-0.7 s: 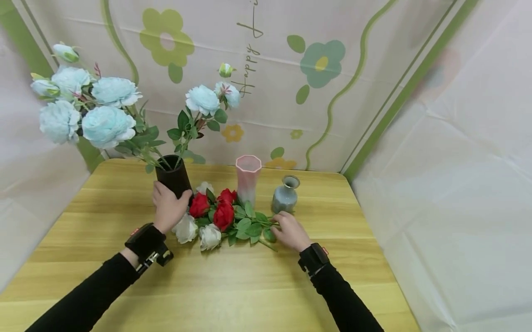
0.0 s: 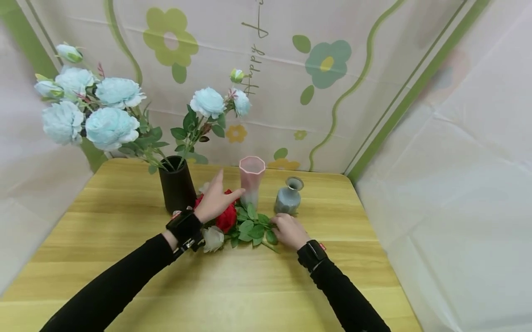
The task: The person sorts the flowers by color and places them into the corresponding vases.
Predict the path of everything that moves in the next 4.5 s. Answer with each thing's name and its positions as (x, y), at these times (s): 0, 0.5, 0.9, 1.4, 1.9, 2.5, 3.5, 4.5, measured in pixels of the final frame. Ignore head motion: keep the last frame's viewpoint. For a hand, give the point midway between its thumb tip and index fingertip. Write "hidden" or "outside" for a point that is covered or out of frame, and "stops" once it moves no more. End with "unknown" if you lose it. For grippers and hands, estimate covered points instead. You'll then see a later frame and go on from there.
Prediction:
red rose: (227, 219) (227, 219) (230, 226) (231, 232) (237, 238) (243, 228) (243, 213) (246, 216)
left hand: (230, 178) (250, 170) (254, 171) stops
right hand: (270, 229) (275, 231) (276, 233) (278, 235) (282, 236) (284, 230) (286, 230) (301, 218)

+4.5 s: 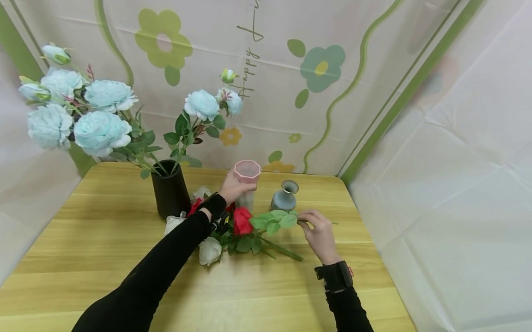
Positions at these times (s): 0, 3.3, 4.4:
red rose: (243, 221) (312, 144) (256, 146)
right hand: (297, 221) (258, 164) (253, 167)

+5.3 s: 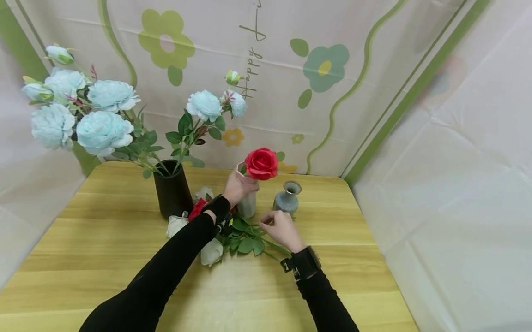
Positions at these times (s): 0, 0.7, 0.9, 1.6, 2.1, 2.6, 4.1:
red rose: hidden hidden hidden (239, 215) (250, 219) (253, 210) (317, 171)
right hand: (259, 226) (261, 241) (267, 237) (279, 233) (293, 229) (291, 222) (304, 201)

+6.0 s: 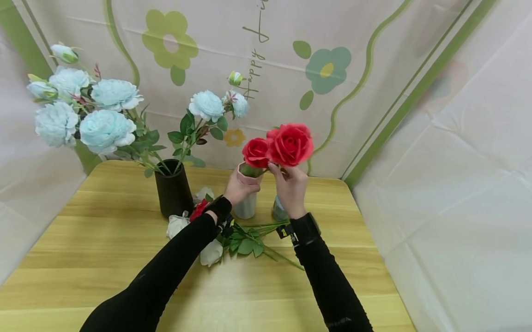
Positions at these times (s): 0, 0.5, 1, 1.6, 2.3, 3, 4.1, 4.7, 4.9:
red rose: (290, 146) (272, 131) (253, 131) (276, 173) (265, 171) stops
right hand: (271, 163) (261, 164) (256, 164) (267, 175) (258, 221) (249, 236) (251, 240) (257, 239) (259, 239)

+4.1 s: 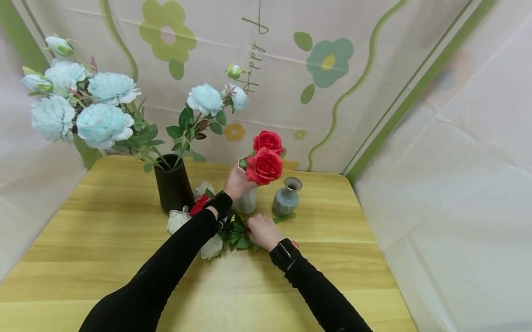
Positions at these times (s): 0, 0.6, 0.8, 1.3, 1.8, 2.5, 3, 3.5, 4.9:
red rose: (199, 204) (200, 205) (202, 205) hidden hidden (238, 218) (251, 213) (253, 204) (308, 156)
right hand: (251, 235) (257, 234) (259, 234) (266, 232) (275, 233) (292, 226) (306, 225) (302, 216) (296, 204)

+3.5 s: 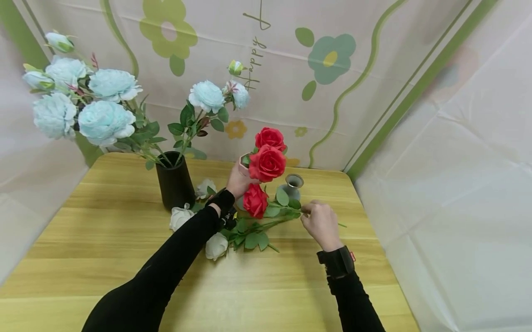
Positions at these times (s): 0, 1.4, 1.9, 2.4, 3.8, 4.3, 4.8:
red rose: (255, 201) (310, 153) (338, 149) (371, 144) (412, 185) (375, 168) (341, 152)
right hand: (304, 213) (297, 201) unknown

